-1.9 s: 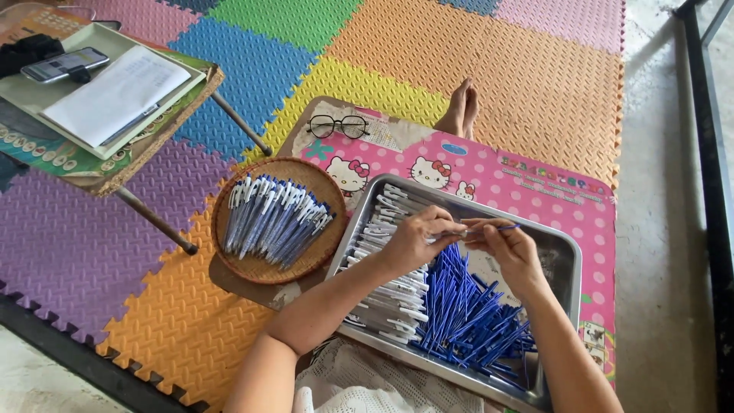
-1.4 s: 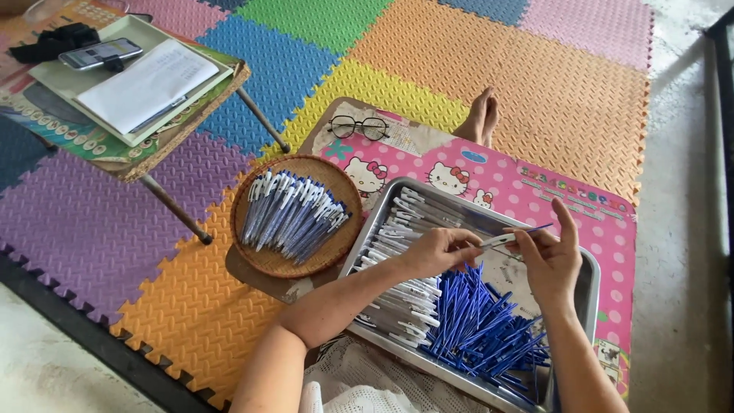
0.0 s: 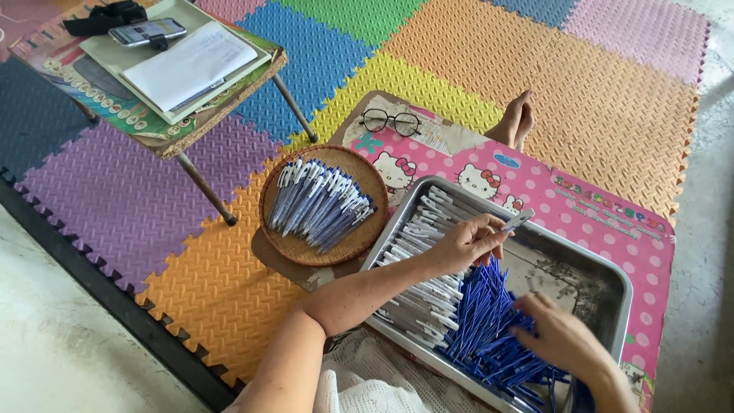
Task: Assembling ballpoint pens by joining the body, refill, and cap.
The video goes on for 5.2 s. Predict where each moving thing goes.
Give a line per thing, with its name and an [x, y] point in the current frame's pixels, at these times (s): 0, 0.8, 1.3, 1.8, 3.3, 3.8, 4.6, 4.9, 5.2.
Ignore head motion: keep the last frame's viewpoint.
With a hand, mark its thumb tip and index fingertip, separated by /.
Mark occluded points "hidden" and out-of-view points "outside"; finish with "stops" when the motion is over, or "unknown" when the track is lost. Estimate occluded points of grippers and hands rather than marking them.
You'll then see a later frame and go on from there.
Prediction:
clear pen barrel with white clip: [505, 228] [505, 228] [507, 228] [502, 230] [508, 261] [507, 263] [513, 272] [514, 268] [511, 276]
blue pen plunger cap: hidden hidden [516, 247] [518, 243] [562, 258] [553, 257] [557, 250] [549, 250] [551, 255]
left hand: [502, 240]/[509, 237] [503, 240]/[508, 239] [507, 247]/[509, 236] [504, 252]/[502, 238] [499, 268]/[507, 262] [499, 270]/[509, 267] [508, 282]/[522, 276] [504, 280]/[524, 270] [504, 286]/[523, 275]
right hand: [514, 329]/[516, 305] [503, 329]/[502, 317] [528, 243]/[534, 233] [531, 236]/[527, 231] [577, 258]/[572, 254] [551, 253]/[546, 251] [552, 252]/[548, 238] [577, 257]/[556, 242] [566, 253]/[550, 246]

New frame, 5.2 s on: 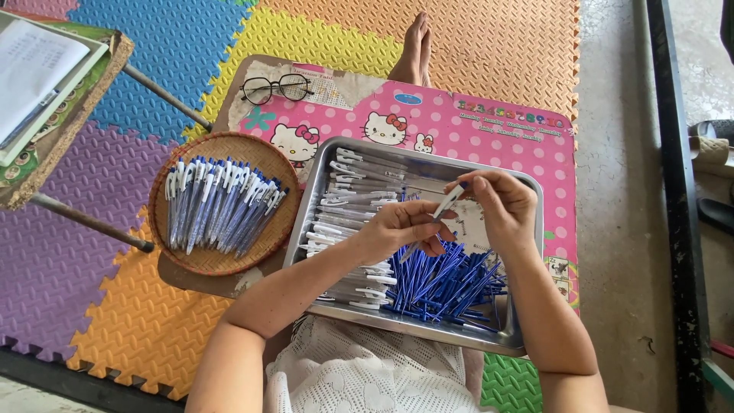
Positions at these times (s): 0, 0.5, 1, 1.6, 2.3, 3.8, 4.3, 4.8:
clear pen barrel with white clip: [436, 216] [437, 221] [432, 217] [438, 217] [443, 197] [438, 197] [439, 195] [359, 165]
blue pen plunger cap: [466, 185] [468, 192] hidden hidden [470, 170] hidden [471, 168] hidden
left hand: [432, 227]/[448, 211] [433, 231]/[451, 220] [434, 227]/[449, 209] [435, 226]/[450, 210] [435, 215]/[443, 199] [429, 206]/[440, 194] [434, 207]/[443, 200] [348, 175]/[355, 158]
right hand: [478, 178]/[464, 175] [475, 186]/[467, 185] [458, 193]/[455, 180] [469, 188]/[462, 182] [425, 199]/[422, 181] [479, 167]/[436, 174] [430, 200]/[428, 175] [458, 181]/[457, 139]

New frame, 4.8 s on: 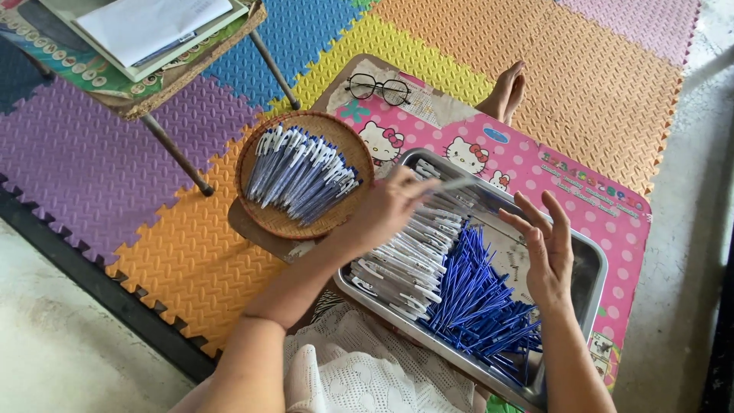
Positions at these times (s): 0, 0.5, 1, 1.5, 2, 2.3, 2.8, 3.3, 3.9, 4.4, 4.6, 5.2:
clear pen barrel with white clip: [438, 188] [301, 170] hidden hidden hidden hidden hidden hidden hidden hidden hidden hidden
tiny metal spring: hidden hidden hidden hidden hidden [477, 201] [483, 215] [496, 228] [499, 231] [499, 231] hidden hidden
thin blue ink refill: hidden hidden hidden hidden hidden hidden hidden [542, 245] [540, 245] [534, 242] [523, 237] [526, 243]
left hand: [425, 194]/[436, 181] [316, 181]/[319, 168] [349, 178]/[349, 160] [512, 265]/[516, 252] [501, 236]/[512, 224] [472, 206]/[480, 195] [479, 218]/[487, 210] [485, 227]/[493, 220] [487, 234]/[494, 224] [489, 234]/[495, 224] [490, 233]/[492, 219] [490, 263]/[509, 207]
right hand: [536, 233]/[547, 194] [536, 232]/[545, 193] [509, 267]/[505, 252] [516, 270]/[522, 261] [531, 247]/[536, 233] [509, 255]/[508, 242] [501, 262]/[497, 266] [599, 265]/[593, 257] [594, 263]/[588, 255] [586, 259]/[580, 251] [563, 249]/[555, 235] [537, 239]/[519, 234]

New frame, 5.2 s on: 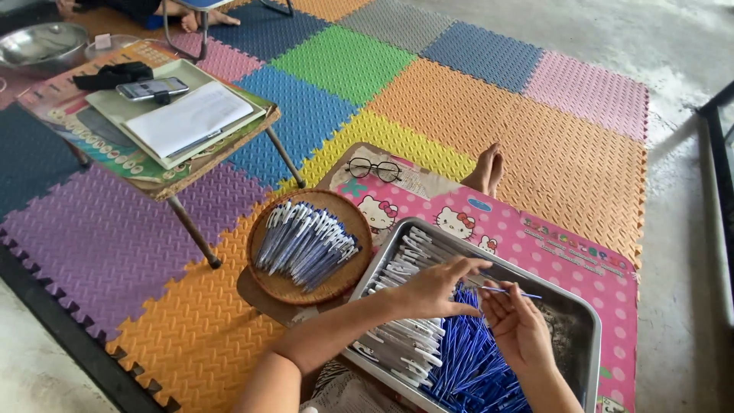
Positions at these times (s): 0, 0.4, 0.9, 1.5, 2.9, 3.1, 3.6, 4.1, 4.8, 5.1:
thin blue ink refill: [509, 293] [523, 284] [569, 283] [537, 350] [554, 289] hidden hidden hidden hidden hidden
clear pen barrel with white clip: hidden hidden [486, 267] [448, 260] [509, 313] [505, 307] [474, 251] [477, 257] [483, 272] [425, 177]
left hand: [475, 314]/[487, 259] [426, 322]/[433, 316] [480, 273]/[493, 260] [432, 226]/[429, 221] [485, 323]/[497, 318] [485, 316]/[499, 311] [465, 264]/[483, 257] [469, 264]/[487, 258] [483, 283]/[488, 279] [429, 196]/[437, 197]
right hand: [519, 289]/[502, 285] [534, 280]/[517, 275] [574, 277]/[561, 272] [516, 331]/[505, 323] [542, 292]/[581, 264] [542, 295]/[531, 274] [523, 307]/[520, 296] [482, 321]/[485, 314] [507, 309]/[512, 292] [516, 295]/[515, 284]

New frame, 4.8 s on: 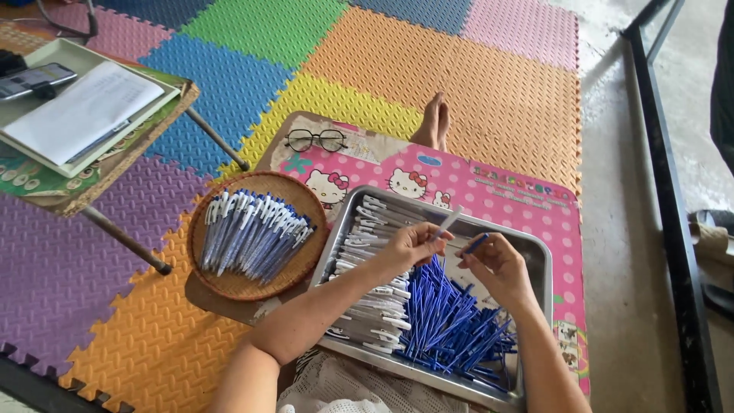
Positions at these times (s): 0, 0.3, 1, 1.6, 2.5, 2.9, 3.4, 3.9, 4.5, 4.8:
clear pen barrel with white clip: [440, 229] [369, 144] [438, 194] [451, 245] [460, 268] [455, 266] [460, 268] [463, 270] [466, 262] [465, 258]
blue pen plunger cap: [474, 244] [478, 238] [469, 231] [516, 232] [504, 248] [491, 246] [493, 248] [500, 249] hidden hidden
left hand: [441, 241]/[446, 235] [376, 162]/[384, 163] [440, 205]/[439, 207] [445, 256]/[454, 248] [450, 279]/[463, 266] [447, 275]/[460, 262] [452, 278]/[465, 265] [456, 278]/[471, 267] [463, 275]/[476, 261] [459, 277]/[468, 268]
right hand: [468, 261]/[470, 243] [474, 246]/[472, 235] [466, 241]/[465, 228] [520, 236]/[525, 224] [515, 248]/[510, 239] [494, 246]/[486, 240] [494, 246]/[485, 244] [498, 251]/[488, 246] [485, 258]/[482, 230] [462, 261]/[476, 220]

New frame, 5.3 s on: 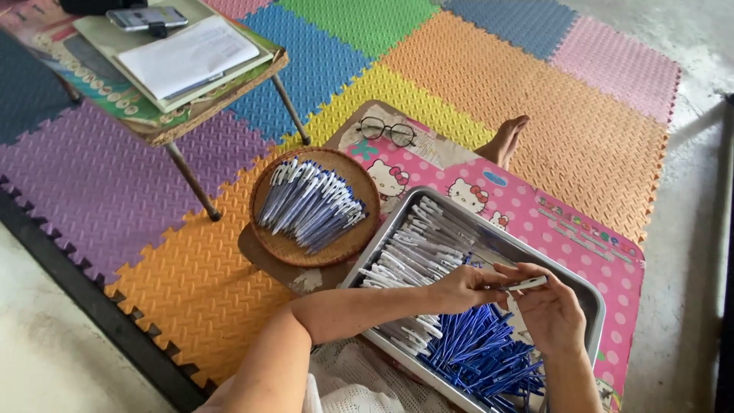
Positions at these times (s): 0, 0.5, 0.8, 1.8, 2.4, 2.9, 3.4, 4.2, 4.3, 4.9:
clear pen barrel with white clip: [510, 287] [516, 284] [512, 285] [502, 275] [304, 192] hidden hidden hidden hidden hidden
left hand: [500, 299]/[519, 287] [504, 298]/[515, 296] [503, 297]/[519, 287] [492, 286]/[511, 268] [316, 202]/[320, 188] [328, 202]/[320, 182] [366, 211]/[370, 193] [507, 322]/[508, 320] [501, 324]/[504, 322] [541, 299]/[541, 290]
right hand: [551, 278]/[517, 263] [507, 286]/[516, 261] [548, 275]/[519, 265] [541, 281]/[553, 244] [544, 283]/[547, 249] [536, 284]/[533, 253] [515, 330]/[514, 313] [540, 343]/[527, 328] [541, 347]/[533, 334] [542, 306]/[547, 290]

